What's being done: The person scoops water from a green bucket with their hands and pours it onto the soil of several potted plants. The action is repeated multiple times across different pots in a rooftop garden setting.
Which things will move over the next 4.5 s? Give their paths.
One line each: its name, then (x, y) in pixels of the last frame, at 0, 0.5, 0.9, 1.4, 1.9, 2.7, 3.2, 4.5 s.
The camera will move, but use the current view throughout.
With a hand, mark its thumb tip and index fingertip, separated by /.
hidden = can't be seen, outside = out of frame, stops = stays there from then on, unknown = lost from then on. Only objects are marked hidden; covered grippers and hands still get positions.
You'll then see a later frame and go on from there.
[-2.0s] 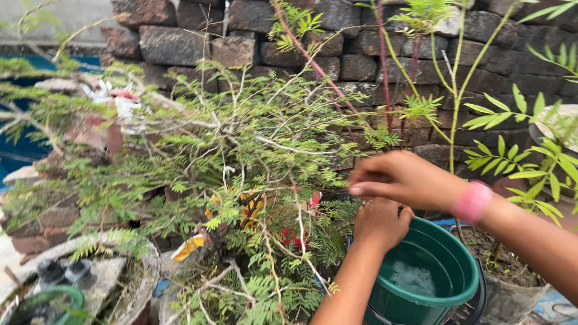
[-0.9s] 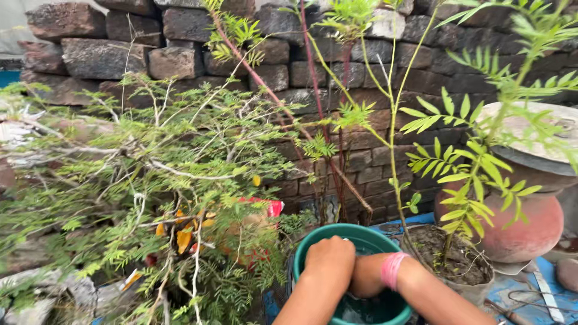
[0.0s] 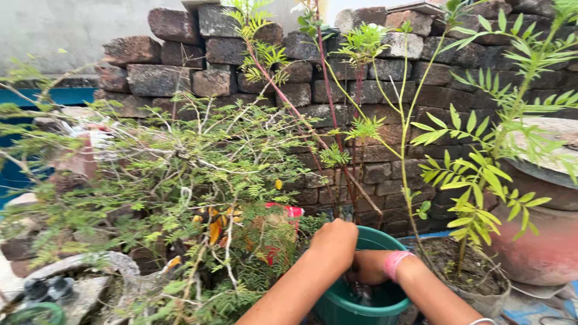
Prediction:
left hand: (343, 253)/(344, 244) (345, 294)/(345, 281) (354, 251)/(345, 246) (348, 298)/(343, 289) (380, 236)/(361, 233) (277, 95)/(252, 101) (278, 90)/(238, 109) (343, 208)/(316, 179)

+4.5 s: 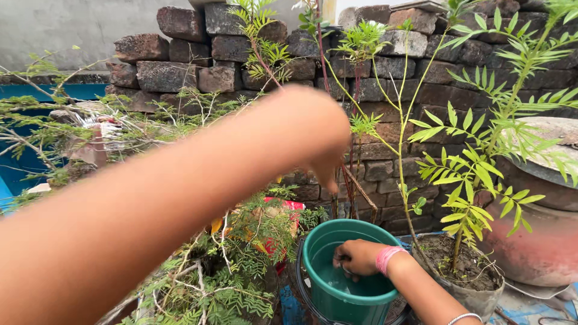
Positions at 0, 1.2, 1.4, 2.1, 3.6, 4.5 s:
left hand: (329, 197)/(306, 169) (359, 285)/(345, 278) (345, 243)/(325, 243) (278, 178)/(259, 176) (279, 202)/(264, 206) (375, 222)/(363, 226)
right hand: (347, 265)/(340, 268) (351, 268)/(339, 259) (343, 263)/(334, 255) (343, 263)/(336, 263) (342, 262)/(335, 263) (345, 261)/(337, 258)

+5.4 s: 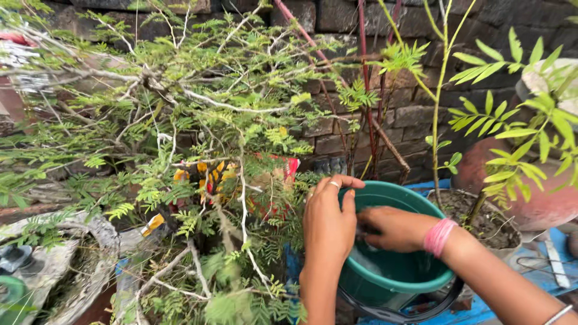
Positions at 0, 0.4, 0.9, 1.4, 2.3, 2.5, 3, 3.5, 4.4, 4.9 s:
green plastic bucket: (394, 246) (391, 248) (393, 251) (394, 252) (384, 252) (385, 251) (385, 255) (393, 259) (385, 248) (385, 248)
left hand: (350, 192)/(354, 185) (342, 196)/(344, 184) (343, 209)/(355, 194) (339, 210)/(349, 195) (324, 202)/(325, 188) (322, 202)/(331, 191) (333, 215)/(341, 200) (377, 228)/(380, 217) (373, 255)/(372, 246) (371, 256)/(371, 244)
right hand: (365, 242)/(357, 228) (382, 255)/(377, 247) (392, 252)/(369, 245) (394, 265)/(382, 269) (260, 230)/(240, 218) (297, 224)/(298, 223) (369, 262)/(367, 251) (383, 266)/(378, 254) (315, 166)/(308, 157) (300, 166)/(281, 155)

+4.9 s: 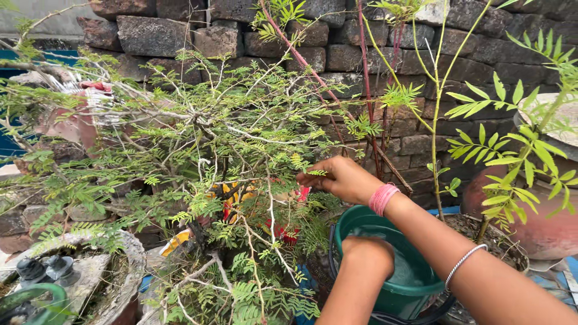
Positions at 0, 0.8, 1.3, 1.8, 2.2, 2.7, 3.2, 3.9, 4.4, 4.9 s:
left hand: (381, 268)/(380, 258) (382, 264)/(380, 259) (383, 261)/(380, 257) (388, 256)/(381, 254) (397, 245)/(383, 245) (397, 260)/(379, 255) (411, 240)/(401, 253) (351, 208)/(347, 198) (336, 229)/(346, 228) (337, 224)/(340, 220)
right hand: (316, 185)/(300, 176) (398, 258)/(390, 256) (339, 180)/(332, 174) (349, 178)/(340, 174) (343, 168)/(357, 189) (335, 210)/(352, 227) (362, 237)/(354, 239) (361, 251)/(356, 256) (367, 256)/(364, 260) (322, 180)/(321, 173)

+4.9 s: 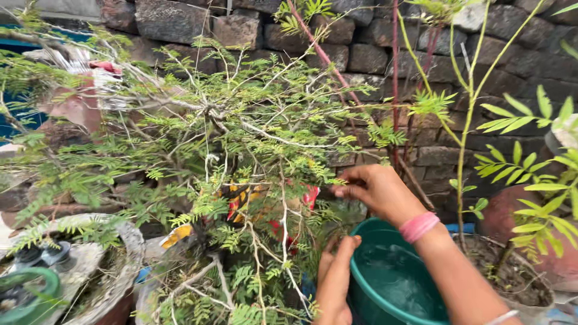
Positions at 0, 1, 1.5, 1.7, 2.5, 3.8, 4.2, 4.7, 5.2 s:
green plastic bucket: (403, 280) (403, 285) (404, 285) (404, 284) (403, 284) (421, 283) stops
left hand: (351, 237)/(354, 231) (350, 239)/(352, 237) (350, 239)/(351, 236) (350, 239)/(351, 238) (349, 236)/(350, 228) (397, 241)/(395, 224) (388, 245)/(393, 223) (386, 247)/(394, 229) (380, 243)/(379, 216)
right hand: (341, 188)/(340, 180) (343, 197)/(336, 194) (343, 207)/(341, 199) (343, 208)/(341, 201) (354, 192)/(357, 190) (396, 275)/(403, 276) (399, 101)/(414, 114) (392, 84)/(390, 95) (402, 234)/(391, 246)

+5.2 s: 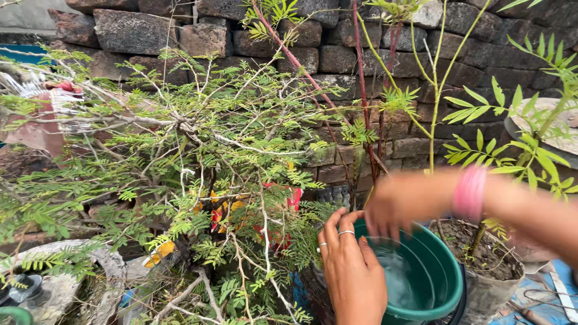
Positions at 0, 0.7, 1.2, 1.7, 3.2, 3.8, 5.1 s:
left hand: (363, 241)/(359, 215) (360, 250)/(365, 225) (365, 259)/(366, 242) (369, 210)/(362, 181) (375, 217)/(365, 196) (367, 215)/(363, 199) (364, 215)/(365, 197)
right hand: (382, 230)/(373, 243) (365, 97)/(366, 112) (382, 127)/(387, 150) (377, 300)/(373, 293) (395, 66)/(388, 84) (402, 294)/(390, 297) (401, 153)/(393, 166)

